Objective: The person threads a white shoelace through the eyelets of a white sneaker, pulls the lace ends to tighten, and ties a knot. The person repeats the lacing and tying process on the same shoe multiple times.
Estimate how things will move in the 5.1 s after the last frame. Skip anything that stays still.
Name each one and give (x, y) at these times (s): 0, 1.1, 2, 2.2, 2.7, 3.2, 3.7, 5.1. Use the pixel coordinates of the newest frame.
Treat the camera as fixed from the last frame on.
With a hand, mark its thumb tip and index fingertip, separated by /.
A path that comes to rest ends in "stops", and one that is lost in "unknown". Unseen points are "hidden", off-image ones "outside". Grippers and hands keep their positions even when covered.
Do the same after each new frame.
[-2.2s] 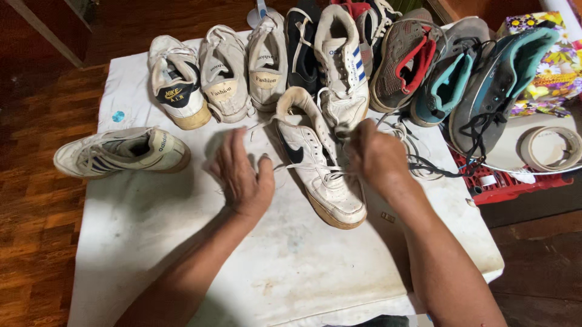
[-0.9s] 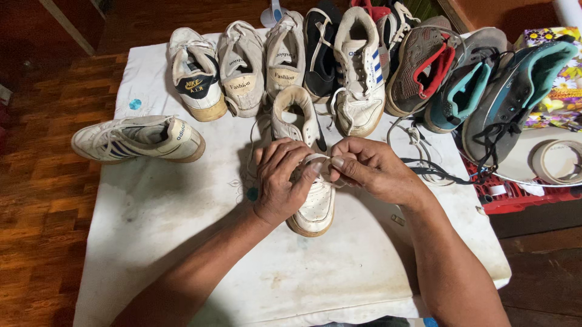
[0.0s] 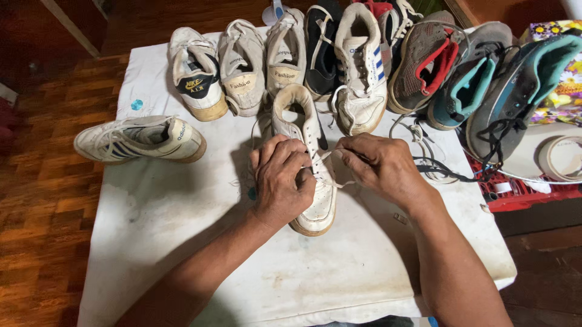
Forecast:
white shoelace: (326, 160) (322, 172) (323, 175) (324, 173) (322, 172) stops
left hand: (303, 172)/(306, 163) (308, 174)/(309, 166) stops
right hand: (342, 154)/(341, 146) (335, 176)/(327, 156) (337, 175)/(339, 166) (339, 175)/(338, 166) (336, 179)/(334, 166) (337, 177)/(335, 166) (331, 172)/(330, 157) (328, 171)/(329, 154)

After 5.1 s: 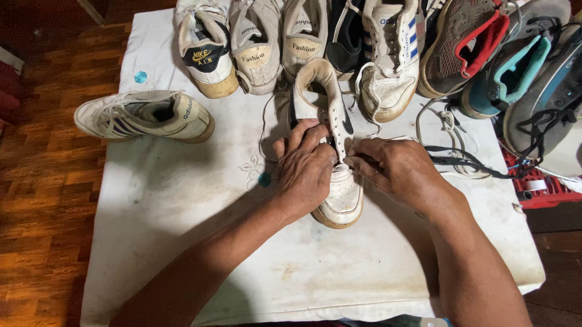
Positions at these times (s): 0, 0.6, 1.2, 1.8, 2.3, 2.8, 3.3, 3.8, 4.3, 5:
white sneaker with black swoosh: (329, 145) (327, 147) (312, 149) stops
white shoelace: (340, 166) (330, 151) (296, 145) (315, 160) (312, 151) (304, 150) (328, 171) (328, 171) (324, 167) (320, 167)
left hand: (330, 163)/(330, 162) (312, 137)/(320, 134) (261, 105)/(269, 106) (307, 165)/(302, 145) (287, 141)/(287, 138) (273, 111)/(275, 98) (311, 168)/(314, 159) (310, 170)/(315, 162) (277, 147)/(288, 134) (286, 119)/(281, 110)
right hand: (351, 162)/(353, 144) (355, 162)/(356, 144) (343, 168)/(330, 131) (349, 156)/(339, 123) (334, 167)/(319, 140) (342, 168)/(320, 141) (341, 166)/(324, 140) (341, 171)/(324, 141) (343, 165)/(320, 141) (346, 159)/(337, 128)

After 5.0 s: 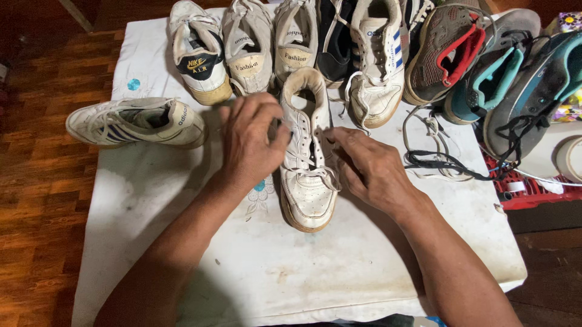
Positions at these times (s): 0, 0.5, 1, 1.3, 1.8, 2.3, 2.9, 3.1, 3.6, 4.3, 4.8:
white shoelace: (315, 170) (306, 165) (310, 147) (309, 141) (318, 146) (320, 149) (311, 144) (309, 144) (299, 152) (295, 157) (294, 159)
left hand: (281, 123)/(277, 114) (295, 146)/(296, 141) (291, 134)/(294, 131) (275, 133)/(284, 125) (299, 163)/(309, 156) (309, 165)/(307, 164) (269, 165)/(275, 151) (266, 157)/(268, 149) (269, 154)/(269, 158) (264, 135)/(269, 143) (262, 132)/(268, 137)
right hand: (339, 161)/(330, 132) (319, 170)/(315, 158) (326, 156)/(324, 160) (328, 155)/(324, 156) (330, 153)/(325, 157) (330, 151)/(327, 157) (327, 156)/(325, 160) (327, 156)/(326, 161) (331, 159)/(329, 148) (315, 189)/(313, 162) (316, 182)/(317, 161)

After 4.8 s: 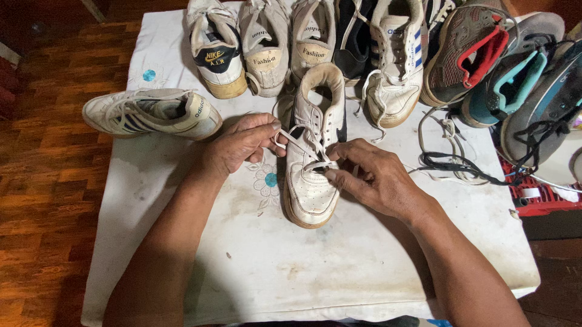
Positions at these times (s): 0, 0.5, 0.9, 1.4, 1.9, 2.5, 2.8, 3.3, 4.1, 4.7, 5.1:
white shoelace: (307, 154) (303, 149) (304, 153) (305, 154) (307, 159) (310, 165) (311, 165) (309, 164) (287, 136) (298, 132) (305, 138)
left hand: (276, 126)/(281, 131) (276, 120)/(272, 118) (270, 117)/(269, 110) (269, 119)/(268, 109) (270, 123)/(270, 111) (277, 123)/(275, 117) (282, 131)/(283, 124) (282, 135)/(283, 128) (272, 116)/(275, 114) (281, 122)/(280, 117) (288, 127)/(287, 124)
right hand: (331, 178)/(332, 157) (327, 191)/(330, 153) (328, 177)/(332, 158) (328, 180)/(335, 168) (326, 181)/(330, 155) (332, 175)/(335, 165) (332, 174)/(329, 158) (326, 176)/(321, 155) (295, 153)/(297, 138) (312, 131)/(310, 134) (322, 123)/(315, 113)

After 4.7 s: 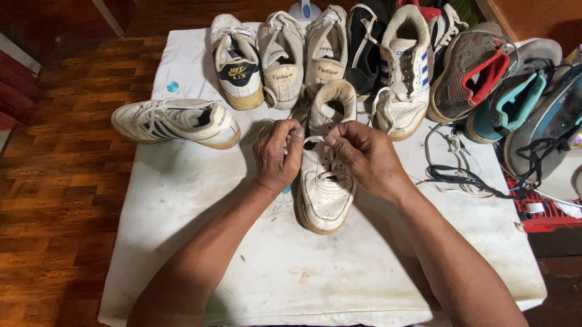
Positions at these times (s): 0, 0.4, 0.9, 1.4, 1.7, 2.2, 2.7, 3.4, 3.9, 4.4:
white shoelace: (316, 141) (321, 147) (334, 148) (334, 153) (329, 159) (343, 162) (350, 157) (343, 163) (343, 161) (310, 167)
left hand: (300, 132)/(298, 127) (305, 137)/(304, 133) (284, 123)/(290, 126) (276, 124)/(292, 124) (277, 119)/(302, 136) (307, 155)/(306, 176) (283, 129)/(287, 134) (332, 156)/(329, 123) (295, 126)/(302, 127) (290, 127)/(298, 136)
right hand: (329, 140)/(327, 143) (339, 133)/(332, 124) (392, 101)/(386, 92) (408, 95)/(405, 90) (404, 96)/(403, 91) (416, 96)/(414, 91) (442, 91)/(439, 80) (385, 168)/(370, 162) (432, 171)/(409, 163) (336, 181)/(334, 164)

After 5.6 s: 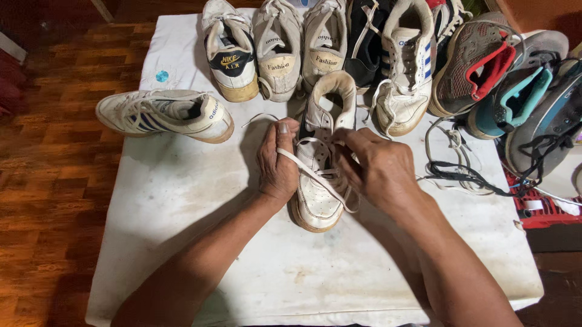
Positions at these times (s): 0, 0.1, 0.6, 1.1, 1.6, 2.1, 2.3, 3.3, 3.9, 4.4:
white shoelace: (314, 173) (313, 173) (313, 175) (311, 174) (309, 171) (306, 165) (307, 169) (343, 141) (338, 144) (338, 162)
left hand: (281, 126)/(296, 126) (279, 126)/(294, 126) (272, 125)/(292, 126) (274, 124)/(294, 126) (275, 123)/(294, 125) (294, 133)/(297, 123) (298, 133)/(300, 123) (318, 138)/(320, 132) (304, 135)/(313, 145) (325, 141)/(324, 136)
right hand: (341, 154)/(338, 138) (345, 160)/(339, 145) (362, 162)/(354, 141) (350, 169)/(344, 150) (336, 192)/(329, 177) (324, 180)/(324, 167) (315, 189)/(320, 184) (364, 167)/(368, 161) (364, 166)/(375, 166) (347, 162)/(344, 144)

